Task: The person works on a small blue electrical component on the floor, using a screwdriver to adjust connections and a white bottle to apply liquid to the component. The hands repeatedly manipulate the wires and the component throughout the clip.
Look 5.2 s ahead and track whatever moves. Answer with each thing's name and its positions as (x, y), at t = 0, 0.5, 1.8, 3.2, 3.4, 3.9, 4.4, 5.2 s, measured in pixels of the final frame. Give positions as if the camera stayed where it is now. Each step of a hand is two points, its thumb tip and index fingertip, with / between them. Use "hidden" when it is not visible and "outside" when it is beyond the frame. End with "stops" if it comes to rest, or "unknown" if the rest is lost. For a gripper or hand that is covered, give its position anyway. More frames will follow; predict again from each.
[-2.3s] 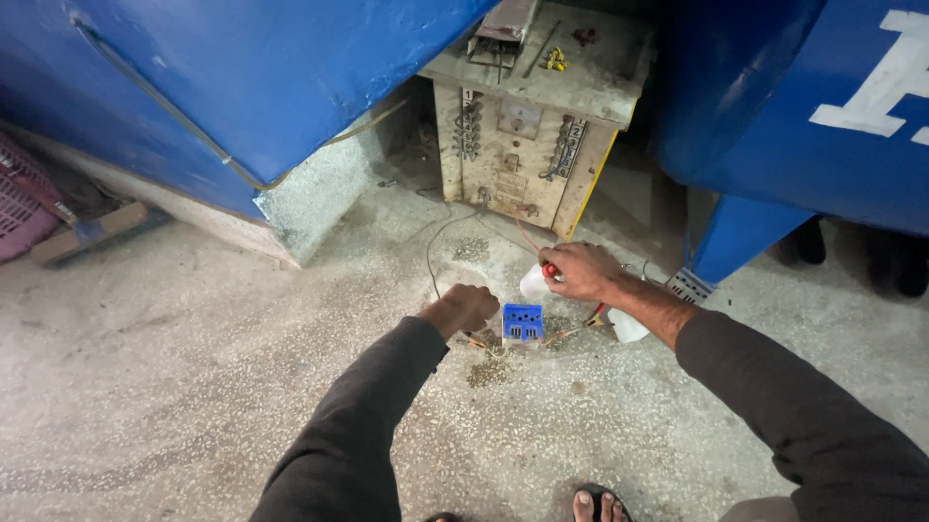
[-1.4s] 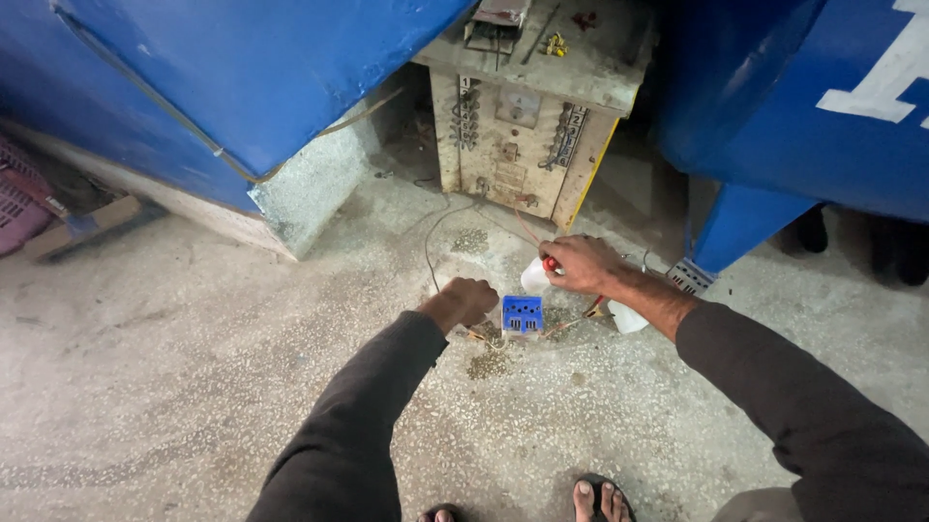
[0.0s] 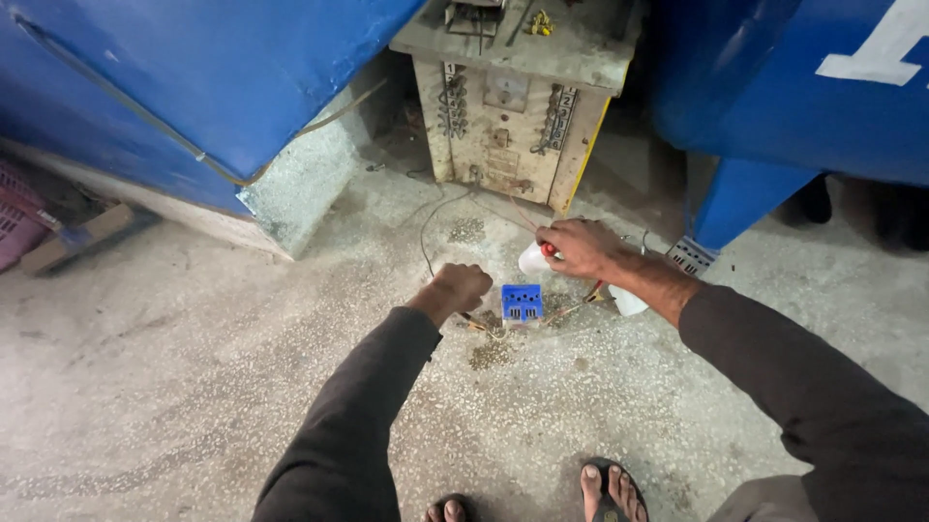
small white bottle with red cap: (536, 258) (541, 257) (565, 293) stops
right hand: (546, 256)/(547, 246) (555, 258)/(551, 246) (570, 285)/(569, 271) (575, 285)/(569, 253) (576, 282)/(569, 251) (567, 260)/(564, 244) (562, 257)/(560, 259) (560, 265)/(558, 258)

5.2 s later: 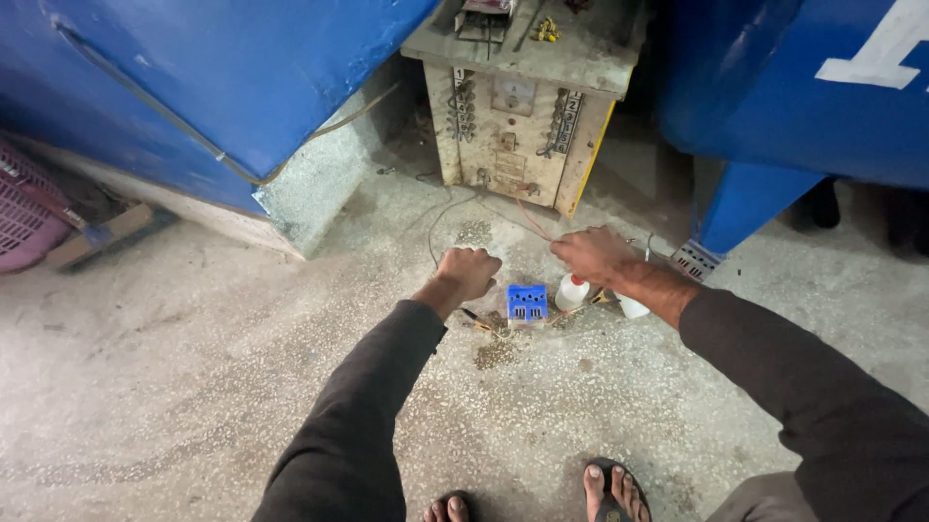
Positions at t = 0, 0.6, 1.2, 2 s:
left hand: (492, 284)/(487, 273) (496, 280)/(491, 272) (495, 278)/(492, 270) (479, 235)/(475, 211)
right hand: (567, 262)/(565, 255) (552, 260)/(561, 253) (562, 263)/(569, 260) (698, 224)/(690, 228)

